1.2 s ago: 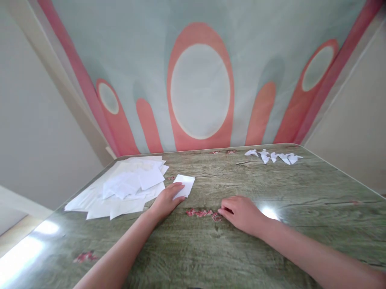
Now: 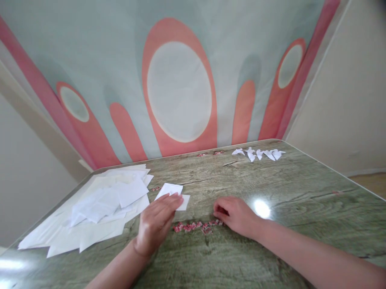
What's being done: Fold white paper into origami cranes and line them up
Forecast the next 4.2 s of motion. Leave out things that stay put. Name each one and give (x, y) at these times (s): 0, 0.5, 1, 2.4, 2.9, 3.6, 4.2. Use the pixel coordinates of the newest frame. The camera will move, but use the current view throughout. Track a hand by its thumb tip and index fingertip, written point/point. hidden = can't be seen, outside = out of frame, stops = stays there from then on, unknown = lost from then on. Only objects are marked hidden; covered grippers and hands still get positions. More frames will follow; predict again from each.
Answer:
small white paper square: (180, 202) (208, 205) (206, 209) (209, 199) stops
left hand: (174, 209)/(183, 200) (204, 210)/(212, 200) (204, 219)/(209, 215) (206, 205)/(203, 205) (206, 201)/(201, 206) (205, 202)/(201, 208) (205, 203)/(205, 200)
right hand: (215, 213)/(218, 213) (220, 206)/(217, 210) (220, 213)/(216, 216) (217, 199)/(220, 203) (217, 199)/(224, 204) stops

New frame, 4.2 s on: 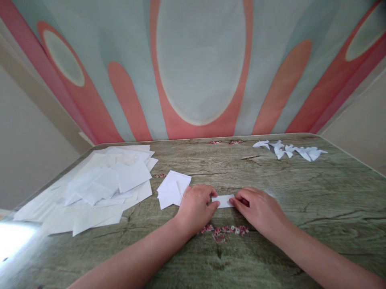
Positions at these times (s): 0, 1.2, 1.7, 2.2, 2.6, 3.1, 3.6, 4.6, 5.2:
left hand: (218, 203)/(217, 198) (226, 211)/(221, 200) (226, 210)/(221, 201) (225, 208)/(220, 200) (226, 201)/(229, 194) (231, 200)/(236, 207) (231, 200)/(237, 209) (231, 200)/(232, 203) (223, 200)/(221, 204)
right hand: (234, 199)/(241, 207) (234, 199)/(240, 206) (234, 199)/(240, 206) (234, 201)/(237, 205) (233, 200)/(234, 206) (235, 199)/(237, 208) (233, 198)/(237, 204) (232, 200)/(229, 198) (233, 199)/(229, 202)

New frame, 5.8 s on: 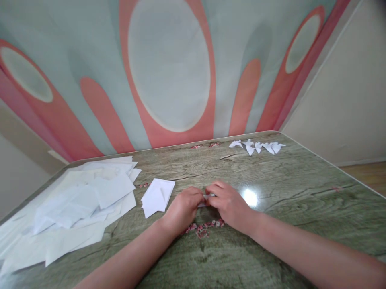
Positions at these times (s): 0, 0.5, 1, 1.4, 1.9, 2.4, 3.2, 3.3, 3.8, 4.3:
small white paper square: (204, 201) (205, 200) (206, 201) (205, 201) (205, 203) (209, 202) (210, 207) (208, 205) (208, 200) (211, 202)
left hand: (199, 202)/(204, 208) (192, 216)/(209, 208) (184, 218)/(203, 211) (185, 217)/(199, 213) (203, 208)/(206, 198) (199, 204)/(204, 206) (205, 209)/(210, 204) (200, 206)/(206, 209) (206, 207)/(201, 194) (206, 202)/(205, 197)
right hand: (209, 202)/(210, 208) (213, 212)/(212, 213) (220, 207)/(218, 213) (223, 205)/(218, 214) (216, 205)/(211, 197) (215, 209)/(208, 201) (217, 206)/(212, 211) (217, 205)/(212, 208) (216, 202)/(212, 203) (213, 200)/(210, 190)

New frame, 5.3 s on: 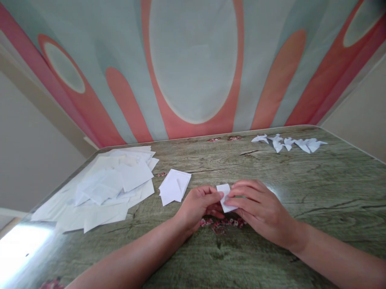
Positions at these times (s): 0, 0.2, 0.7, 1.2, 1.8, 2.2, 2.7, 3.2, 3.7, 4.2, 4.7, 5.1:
small white paper square: (226, 197) (227, 194) (232, 199) (231, 203) (231, 208) (225, 187) (229, 191) (229, 192) (227, 192) (225, 192) (228, 202) (226, 201)
left hand: (224, 193)/(220, 199) (230, 197)/(225, 203) (233, 201)/(231, 207) (230, 200)/(230, 208) (229, 205)/(228, 213) (224, 191)/(220, 200) (227, 195)/(222, 205) (227, 196)/(222, 207) (225, 195)/(221, 205) (223, 195)/(219, 204) (224, 205)/(220, 210) (223, 204)/(219, 210)
right hand: (237, 206)/(227, 205) (234, 200)/(232, 201) (233, 199)/(235, 204) (232, 201)/(235, 209) (230, 204)/(234, 209) (230, 195)/(230, 200) (230, 198)/(235, 207) (230, 196)/(234, 202) (231, 195)/(235, 205) (233, 195)/(231, 192) (238, 197)/(230, 199) (240, 198)/(230, 200)

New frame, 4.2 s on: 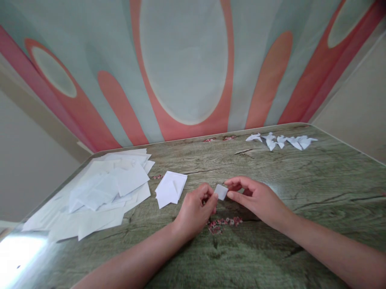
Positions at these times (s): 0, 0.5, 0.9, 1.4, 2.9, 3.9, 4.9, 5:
small white paper square: (221, 192) (224, 202) (222, 200) (221, 201) (220, 197) (225, 202) stops
left hand: (218, 195)/(215, 204) (220, 204)/(216, 210) (219, 204)/(215, 210) (220, 205)/(215, 210) (218, 195)/(217, 197) (222, 200)/(220, 201) (222, 195)/(224, 202) (223, 194)/(224, 200)
right hand: (229, 194)/(227, 192) (233, 197)/(225, 199) (235, 197)/(226, 200) (233, 198)/(225, 200) (227, 193)/(227, 197) (226, 196)/(226, 201) (230, 201)/(220, 199) (231, 201)/(218, 198)

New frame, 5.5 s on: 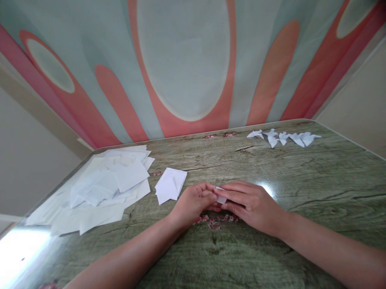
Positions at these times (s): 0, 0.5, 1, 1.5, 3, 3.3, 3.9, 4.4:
small white paper square: (221, 197) (228, 207) (227, 207) (228, 205) (222, 200) (224, 201) (223, 201) (219, 196)
left hand: (222, 196)/(220, 195) (223, 200)/(225, 200) (224, 199)/(222, 208) (225, 199)/(225, 195) (220, 192)/(219, 198) (221, 193)/(218, 198) (217, 195)/(215, 181) (222, 218)/(222, 209)
right hand: (227, 203)/(215, 190) (225, 194)/(229, 203) (225, 195)/(235, 204) (225, 190)/(232, 207) (228, 188)/(229, 201) (225, 198)/(225, 199) (229, 195)/(222, 182) (231, 195)/(223, 196)

